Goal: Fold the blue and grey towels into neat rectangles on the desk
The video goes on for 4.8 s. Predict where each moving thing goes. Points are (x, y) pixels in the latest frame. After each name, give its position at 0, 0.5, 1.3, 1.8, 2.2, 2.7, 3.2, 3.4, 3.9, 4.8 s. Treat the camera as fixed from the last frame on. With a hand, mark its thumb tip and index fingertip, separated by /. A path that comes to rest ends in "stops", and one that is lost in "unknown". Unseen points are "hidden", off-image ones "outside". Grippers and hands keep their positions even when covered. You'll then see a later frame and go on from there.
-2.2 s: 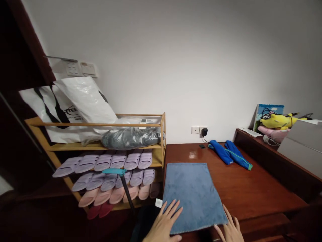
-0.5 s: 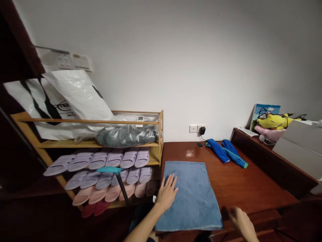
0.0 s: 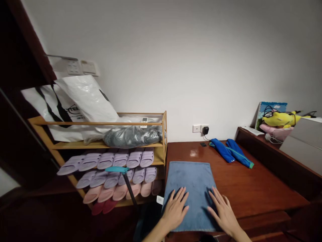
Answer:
grey-blue square towel: (192, 193) (191, 192) (190, 194) (193, 200) (192, 198) (190, 190) (192, 189) (191, 189) (190, 190) (192, 192)
left hand: (188, 206)/(191, 192) (188, 199)/(188, 186) (177, 200)/(176, 188) (178, 208)/(177, 194) (180, 193)/(179, 184) (183, 171)/(181, 164) (186, 172)/(184, 164) (188, 177)/(187, 169) (181, 181)/(179, 171) (182, 199)/(180, 186)
right hand: (209, 208)/(207, 191) (202, 201)/(203, 187) (207, 206)/(209, 192) (196, 191)/(198, 180) (204, 186)/(207, 177) (194, 170)/(197, 164) (196, 171)/(199, 164) (190, 176)/(191, 169) (197, 182)/(201, 173) (204, 198)/(208, 187)

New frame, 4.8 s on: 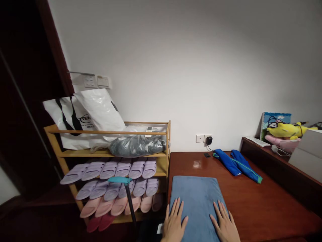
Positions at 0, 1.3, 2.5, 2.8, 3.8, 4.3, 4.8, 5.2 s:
grey-blue square towel: (197, 210) (197, 207) (197, 195) (197, 196) (194, 185) (193, 177) (191, 173) (190, 167)
left hand: (186, 218)/(184, 202) (186, 238)/(186, 217) (184, 214)/(185, 199) (188, 209)/(188, 195) (183, 204)/(182, 191) (182, 195)/(182, 184) (182, 201)/(181, 189) (183, 191)/(180, 182)
right hand: (210, 218)/(214, 204) (208, 230)/(213, 212) (217, 216)/(218, 201) (209, 212)/(210, 198) unknown

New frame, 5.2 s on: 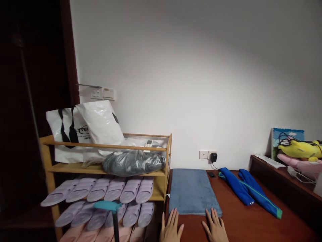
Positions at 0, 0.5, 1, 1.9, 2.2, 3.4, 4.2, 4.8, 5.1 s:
large bright blue towel: (237, 186) (237, 186) (237, 186) (236, 209) (236, 208) outside outside outside outside
left hand: (184, 226)/(181, 212) (182, 225)/(180, 211) (178, 222)/(180, 207) (179, 222)/(179, 208) (179, 222)/(179, 209) outside/(188, 233) outside outside outside
right hand: (202, 223)/(206, 211) (206, 222)/(208, 213) (237, 208)/(239, 205) (244, 232)/(246, 237) (240, 225)/(236, 213) outside outside outside outside

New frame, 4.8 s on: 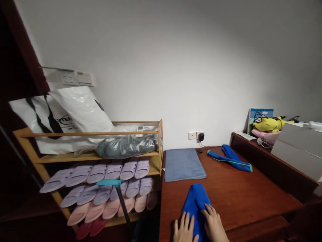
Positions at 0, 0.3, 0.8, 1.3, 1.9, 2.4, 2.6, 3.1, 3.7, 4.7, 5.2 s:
large bright blue towel: (197, 210) (189, 214) (193, 219) (195, 216) (196, 213) (201, 213) (203, 214) (203, 211) (209, 212) (210, 213) (211, 209)
left hand: (195, 235)/(194, 215) outside/(182, 220) (193, 226)/(189, 209) (186, 216)/(182, 200) (179, 212)/(179, 197) unknown
right hand: (211, 222)/(201, 209) (202, 212)/(194, 205) (201, 213)/(196, 202) (218, 217)/(210, 207) (183, 218)/(183, 204) (231, 207)/(225, 199) (235, 202)/(231, 193) (200, 219)/(197, 204) (255, 208)/(251, 198) (265, 222)/(256, 213) unknown

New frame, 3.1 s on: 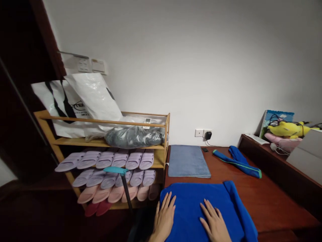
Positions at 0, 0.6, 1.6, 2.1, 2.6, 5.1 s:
large bright blue towel: (205, 212) (211, 213) (212, 215) (213, 212) (214, 209) (207, 194)
left hand: (172, 207)/(175, 196) (173, 202)/(175, 191) (165, 204)/(172, 196) (167, 198)/(168, 191) (168, 181)/(164, 185) (161, 170)/(159, 174)
right hand: (202, 220)/(199, 204) (262, 217)/(257, 206) (271, 234)/(262, 222) unknown

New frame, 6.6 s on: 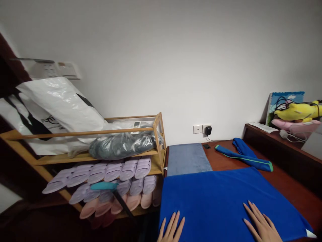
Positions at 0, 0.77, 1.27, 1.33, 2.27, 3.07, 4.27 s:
large bright blue towel: (222, 206) (222, 208) (223, 208) (223, 208) (222, 205) (221, 205) (218, 199)
right hand: (247, 224)/(241, 205) (202, 223)/(199, 203) (264, 223)/(256, 209) (274, 227)/(264, 213) (205, 184)/(206, 173) (251, 174)/(258, 171) (245, 170)/(249, 167)

